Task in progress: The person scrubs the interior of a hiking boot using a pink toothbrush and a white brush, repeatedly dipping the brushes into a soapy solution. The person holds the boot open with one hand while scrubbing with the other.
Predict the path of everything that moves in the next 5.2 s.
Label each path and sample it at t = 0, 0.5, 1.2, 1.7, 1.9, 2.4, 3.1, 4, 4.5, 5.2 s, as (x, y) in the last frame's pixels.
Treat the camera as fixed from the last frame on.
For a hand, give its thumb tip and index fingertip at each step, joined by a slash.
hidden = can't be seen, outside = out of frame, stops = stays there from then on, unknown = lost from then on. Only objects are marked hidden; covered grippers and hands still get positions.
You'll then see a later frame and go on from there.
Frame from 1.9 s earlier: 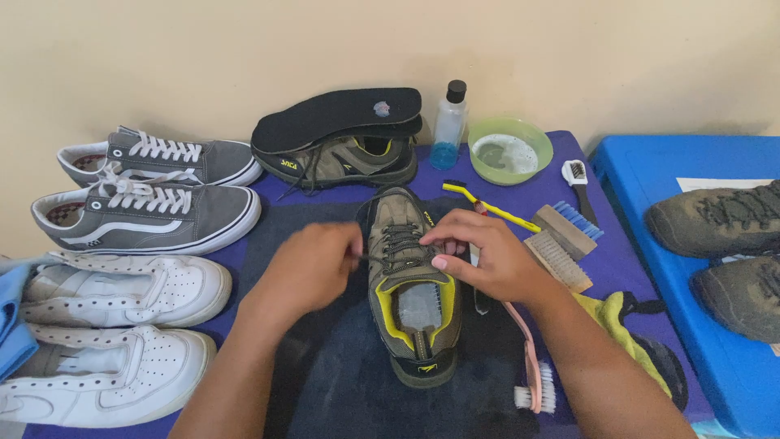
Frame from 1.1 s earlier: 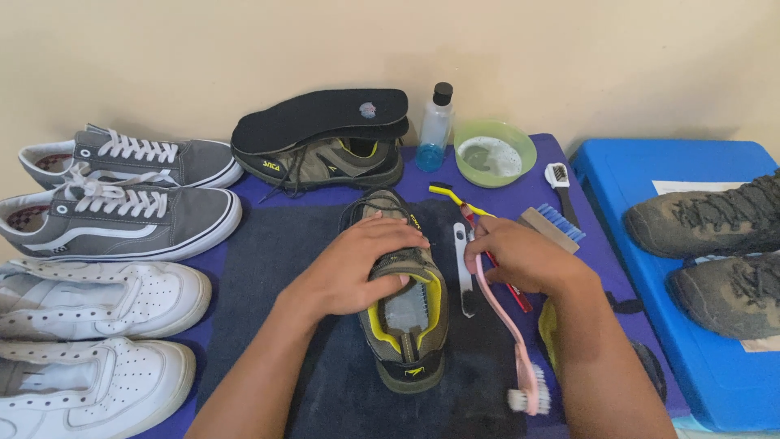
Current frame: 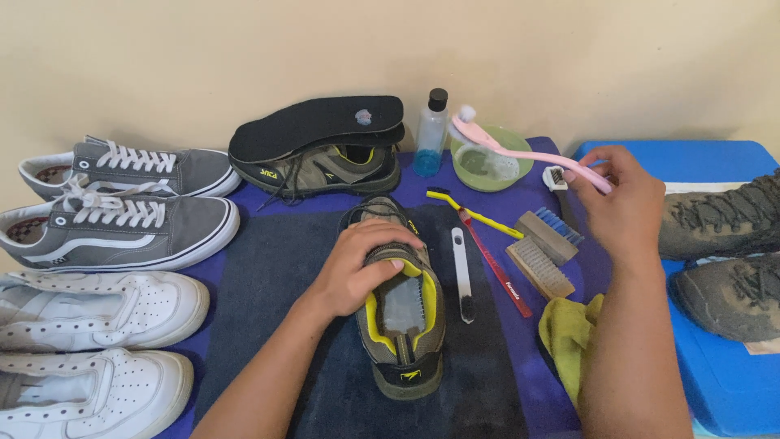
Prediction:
pink long-handled brush: (528, 155) (519, 173) (525, 171) (537, 157) (529, 168) (523, 152) (518, 168) (532, 158) (527, 166) (523, 162)
left hand: (404, 264)/(421, 250) (403, 266)/(421, 250) (404, 268)/(421, 251) (404, 268)/(421, 250) (403, 269)/(421, 251) (404, 269)/(421, 252) (404, 270)/(422, 249) (404, 269)/(421, 251) (401, 267)/(420, 249) (364, 264)/(400, 249)
right hand: (569, 172)/(581, 165) (555, 186)/(557, 177) (558, 184)/(556, 174) (574, 173)/(575, 163) (562, 183)/(559, 171) (574, 174)/(563, 179) (569, 188)/(558, 183) (581, 169)/(570, 166) (561, 172)/(553, 165) (566, 168)/(562, 159)

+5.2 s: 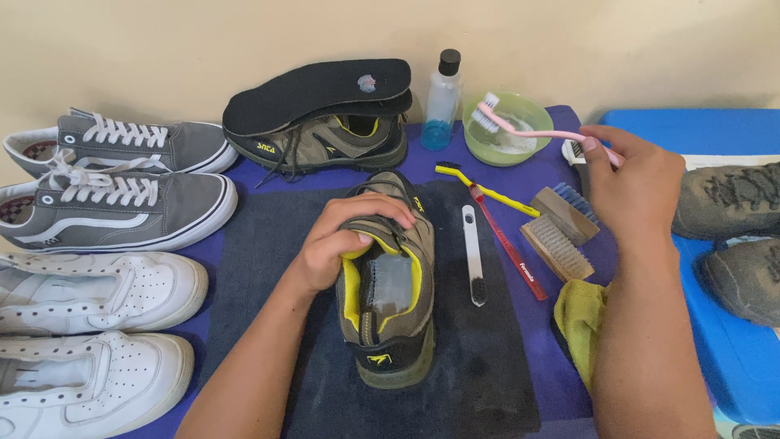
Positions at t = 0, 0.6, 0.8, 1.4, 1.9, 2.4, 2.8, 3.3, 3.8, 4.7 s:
olive hiking shoe with yellow lining: (389, 279) (375, 277) (376, 278) (398, 285) (402, 276) stops
pink long-handled brush: (545, 133) (550, 131) (550, 133) (556, 128) (550, 134) (546, 135) (545, 137) (585, 115) (513, 310) (442, 330)
left hand: (369, 247)/(408, 229) (339, 234)/(389, 220) (341, 234)/(390, 222) (388, 263)/(421, 244) (378, 240)/(408, 223) (399, 242)/(422, 222) (392, 232)/(415, 214) (408, 248)/(426, 228) (405, 250)/(425, 233) (408, 255)/(430, 237)
right hand: (592, 139)/(587, 129) (593, 137)/(587, 128) (592, 141)/(586, 130) (594, 136)/(593, 127) (590, 138)/(590, 130) (588, 141)/(585, 133) (588, 142)/(585, 133) (641, 128)/(626, 125) (612, 339)/(574, 293) (472, 386)/(455, 334)

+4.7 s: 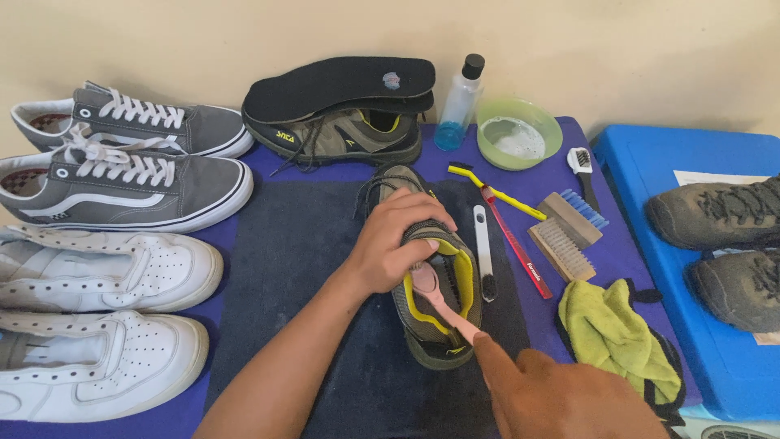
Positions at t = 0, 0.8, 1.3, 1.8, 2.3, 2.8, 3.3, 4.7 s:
pink long-handled brush: (458, 322) (463, 316) (464, 300) (453, 290) (443, 280) (457, 314) (452, 275) (452, 295)
left hand: (432, 247)/(452, 232) (431, 249)/(451, 233) (433, 250)/(452, 235) (433, 251)/(451, 234) (431, 249)/(450, 234) (431, 250)/(450, 235) (429, 226)/(456, 237) (430, 226)/(450, 233)
right hand: (487, 376)/(470, 326) (498, 359)/(481, 327) (517, 359)/(487, 312) (482, 296)/(465, 275) (471, 323)/(460, 300) (488, 361)/(456, 316) (472, 324)/(443, 280) (476, 322)/(434, 266)

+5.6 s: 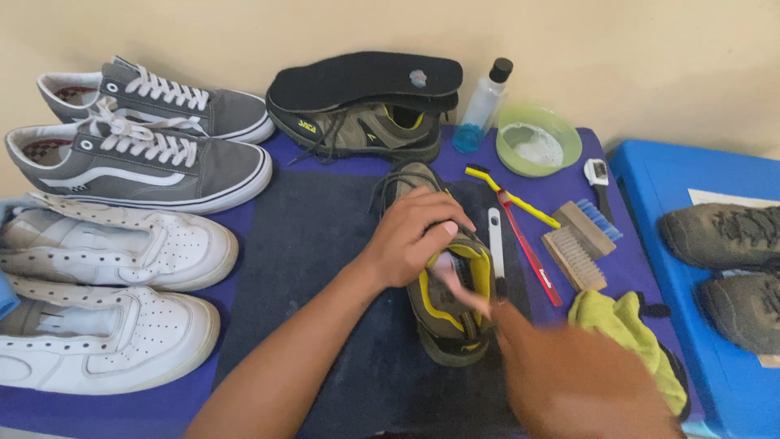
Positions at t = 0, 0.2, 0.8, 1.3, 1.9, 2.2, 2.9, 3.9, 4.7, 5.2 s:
pink long-handled brush: (470, 299) (454, 254) (480, 301) (481, 305) (481, 310) (458, 264) hidden (478, 286) (472, 297) (475, 278)
left hand: (454, 226)/(470, 233) (458, 224)/(471, 232) (464, 229)/(472, 234) (463, 227)/(470, 232) (462, 226)/(468, 233) (462, 225)/(469, 232) (466, 248)/(490, 230) (462, 244)/(482, 235) (459, 235)/(479, 232) (456, 228)/(476, 231)
right hand: (477, 296)/(457, 268) (468, 277)/(467, 265) (514, 341)/(501, 313) (502, 284)/(477, 264) (547, 353)/(496, 317) (496, 313)/(457, 275) (490, 288)/(493, 278) (488, 311)/(497, 310) (484, 348)/(494, 309) (483, 312)/(493, 294)

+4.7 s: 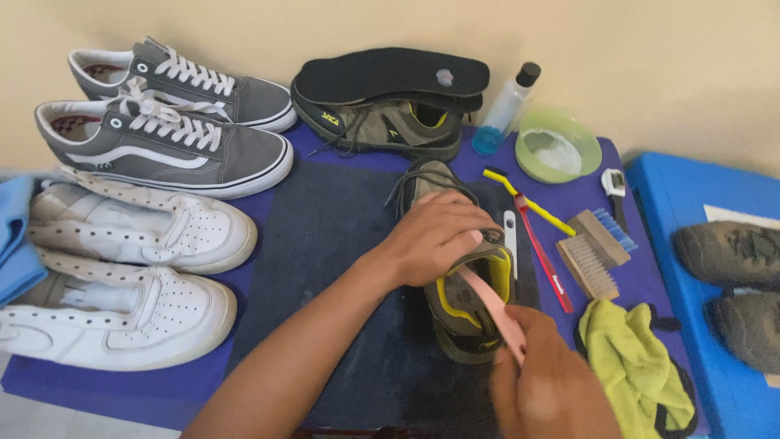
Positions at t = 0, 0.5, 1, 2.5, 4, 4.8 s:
pink long-handled brush: (490, 300) (493, 281) (509, 307) (488, 260) hidden (610, 155)
left hand: (481, 238)/(499, 236) (478, 231)/(496, 235) (477, 232)/(497, 231) (478, 234)/(497, 230) (486, 233)/(503, 221) (484, 233)/(499, 227)
right hand: (501, 350)/(512, 313) (500, 316)/(510, 297) (524, 339)/(524, 327) (487, 288)/(490, 276) unknown

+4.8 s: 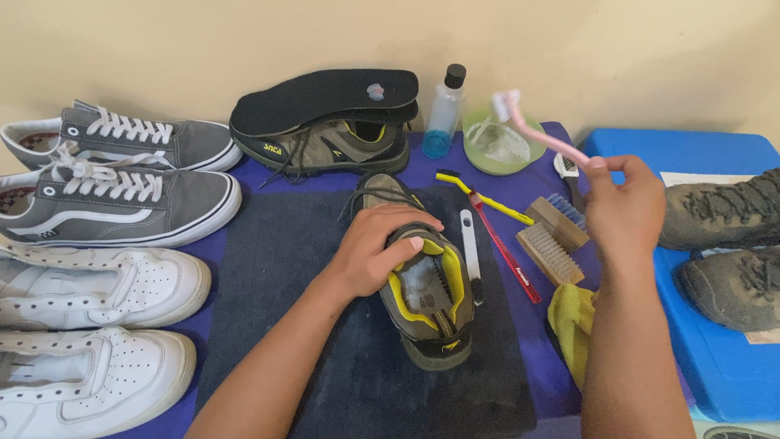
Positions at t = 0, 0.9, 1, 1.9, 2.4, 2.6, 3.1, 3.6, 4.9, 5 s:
pink long-handled brush: (551, 143) (557, 294) (548, 316) (440, 283) (443, 293) (444, 267) (438, 276) (440, 283) (429, 257) (441, 288)
right hand: (592, 163)/(590, 173) (651, 336)/(630, 321) (633, 358)/(619, 339) (455, 323)/(433, 279) (462, 325)/(468, 312) (452, 293)/(453, 276) (451, 304)/(460, 292) (450, 310)/(456, 297) (444, 285)/(440, 275) (466, 323)/(447, 296)

